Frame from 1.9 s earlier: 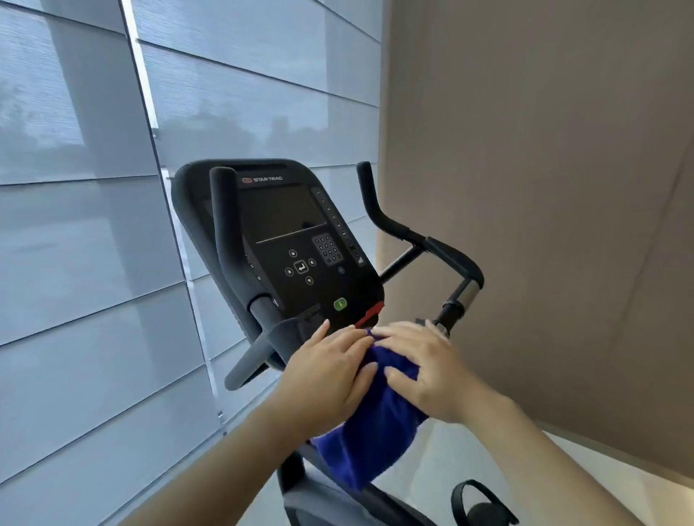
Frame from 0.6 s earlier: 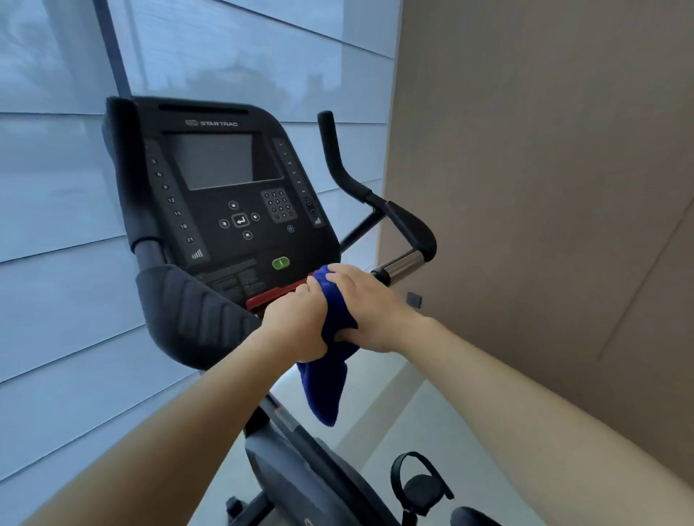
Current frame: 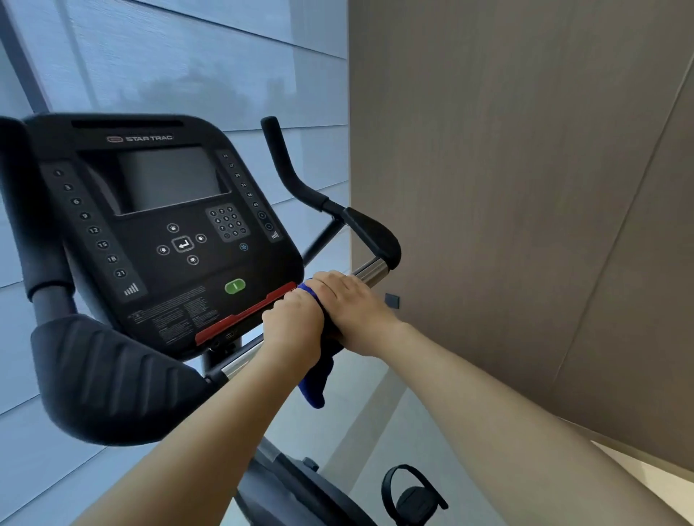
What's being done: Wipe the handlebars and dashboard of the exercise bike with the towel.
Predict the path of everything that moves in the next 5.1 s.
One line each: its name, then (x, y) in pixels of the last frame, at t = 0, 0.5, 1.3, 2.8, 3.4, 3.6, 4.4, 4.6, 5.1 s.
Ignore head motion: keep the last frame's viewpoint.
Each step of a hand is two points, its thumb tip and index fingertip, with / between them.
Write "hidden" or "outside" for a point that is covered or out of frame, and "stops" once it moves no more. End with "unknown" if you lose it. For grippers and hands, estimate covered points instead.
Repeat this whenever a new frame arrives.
blue towel: (323, 347) (386, 309) (379, 300) (416, 257) (403, 233) (394, 242) (386, 247) (391, 240) (396, 240)
left hand: (308, 330)/(302, 300) (368, 298)/(347, 249) (363, 285)/(351, 249) (401, 249)/(388, 220) (407, 230)/(385, 209) (391, 222)/(371, 208) (374, 234)/(355, 219) (387, 238)/(378, 225) (388, 234)/(385, 223)
right hand: (325, 321)/(308, 276) (390, 295)/(366, 246) (378, 284)/(370, 252) (413, 244)/(396, 219) (402, 216)/(375, 204) (382, 226)/(361, 208) (370, 225)/(352, 215) (386, 227)/(375, 223) (387, 226)/(381, 222)

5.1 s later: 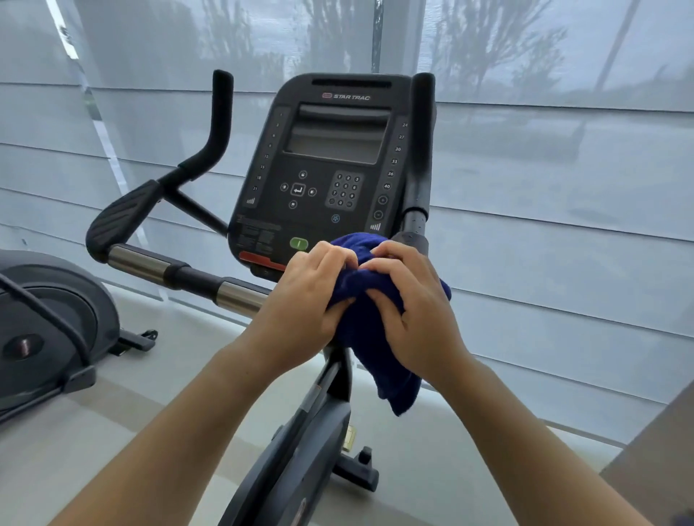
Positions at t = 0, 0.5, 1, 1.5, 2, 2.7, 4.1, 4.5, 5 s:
blue towel: (369, 314) (375, 318) (397, 283) (390, 280) (413, 247) (435, 113) (402, 227) (404, 229) (429, 169)
left hand: (351, 291)/(358, 271) (352, 291)/(367, 250) (369, 263)/(382, 227) (386, 270)/(397, 223) (401, 230)/(415, 195) (425, 114)/(433, 79) (398, 244)/(413, 208) (390, 242)/(404, 204) (412, 145)/(431, 99)
right hand: (375, 282)/(362, 266) (383, 295)/(375, 253) (444, 275)/(412, 242) (397, 282)/(411, 232) (414, 243)/(423, 209) (441, 123)/(453, 80) (396, 241)/(404, 205) (400, 235)/(398, 208) (446, 134)/(444, 106)

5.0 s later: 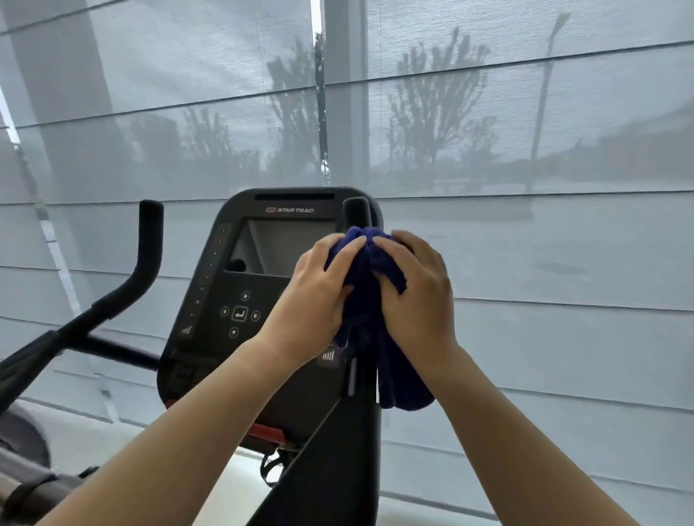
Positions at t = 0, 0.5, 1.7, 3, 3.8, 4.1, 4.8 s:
blue towel: (371, 309) (356, 248) (329, 416) (310, 519) (298, 516) (302, 518) outside
left hand: (347, 283)/(360, 234) (342, 250)/(344, 211) (313, 434)/(332, 366) (226, 454)/(281, 414) (275, 492)/(304, 445) (280, 479)/(305, 424) (180, 524)/(207, 451)
right hand: (384, 267)/(377, 238) (361, 249)/(367, 206) (334, 400)/(316, 376) (318, 455)/(311, 434) (307, 486)/(300, 463) (315, 464)/(303, 445) (208, 511)/(236, 484)

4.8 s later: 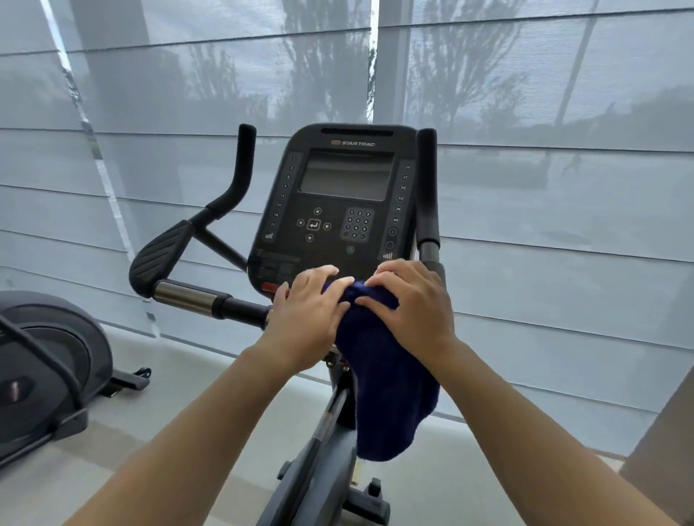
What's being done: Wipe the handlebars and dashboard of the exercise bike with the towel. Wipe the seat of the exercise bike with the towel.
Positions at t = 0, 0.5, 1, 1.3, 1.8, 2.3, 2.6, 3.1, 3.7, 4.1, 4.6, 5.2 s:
blue towel: (380, 369) (373, 374) outside outside outside hidden outside outside outside outside outside outside
left hand: (345, 299)/(349, 271) (350, 339)/(349, 299) (363, 433)/(388, 411) outside/(390, 521) outside unknown
right hand: (360, 294)/(371, 285) (373, 331)/(362, 299) (419, 450)/(410, 420) outside outside unknown

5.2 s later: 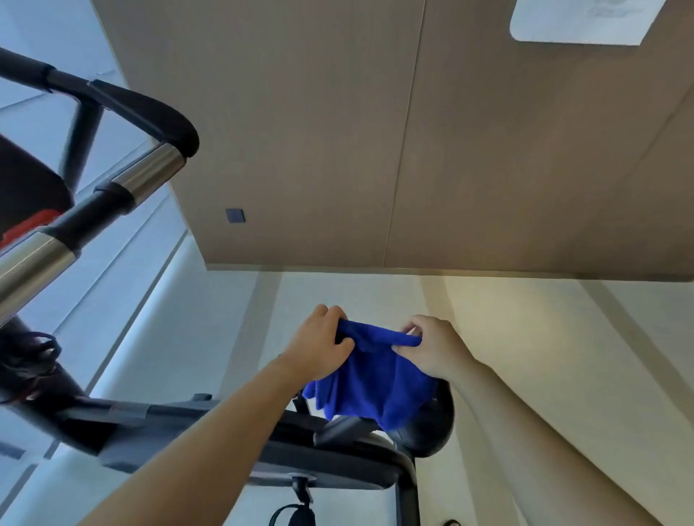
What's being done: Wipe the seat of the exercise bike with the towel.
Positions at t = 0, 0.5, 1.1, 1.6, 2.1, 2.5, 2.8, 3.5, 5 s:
blue towel: (369, 373) (374, 382) (375, 382) (378, 387) (384, 377) (391, 379) (387, 371) (400, 377) (396, 392)
left hand: (346, 335)/(345, 324) (367, 368)/(365, 347) (366, 364)/(362, 356) (373, 366)/(369, 358) (359, 345)/(358, 334) (368, 348)/(367, 348) (367, 347)/(365, 346) (389, 355)/(384, 356) (358, 398)/(369, 379)
right hand: (393, 344)/(399, 336) (373, 362)/(384, 338) (373, 359)/(374, 352) (380, 365)/(381, 350) (402, 357)/(396, 354) (383, 359)/(413, 339) (386, 347)/(402, 333) (397, 355)/(404, 337) (387, 397)/(405, 367)

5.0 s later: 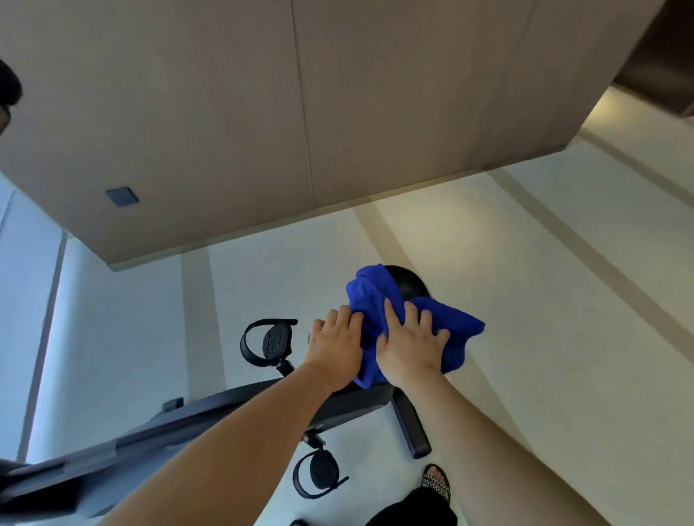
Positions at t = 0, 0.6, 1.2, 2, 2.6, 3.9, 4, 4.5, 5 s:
blue towel: (388, 321) (389, 317) (397, 317) (394, 318) (401, 319) (360, 335) (352, 339) (360, 332) (420, 333)
left hand: (354, 342)/(357, 320) (380, 323)/(376, 291) (387, 279)/(375, 257) (385, 303)/(367, 282) (377, 287)/(359, 283) (316, 330)/(306, 321) (310, 328)/(306, 322) (340, 329)/(334, 314) (415, 350)/(400, 315)
right hand: (381, 329)/(389, 295) (401, 316)/(418, 298) (399, 264)/(403, 255) (392, 293)/(405, 267) (380, 275)/(377, 264) (326, 337)/(309, 311) (319, 327)/(306, 310) (366, 336)/(349, 302) (432, 363)/(436, 317)

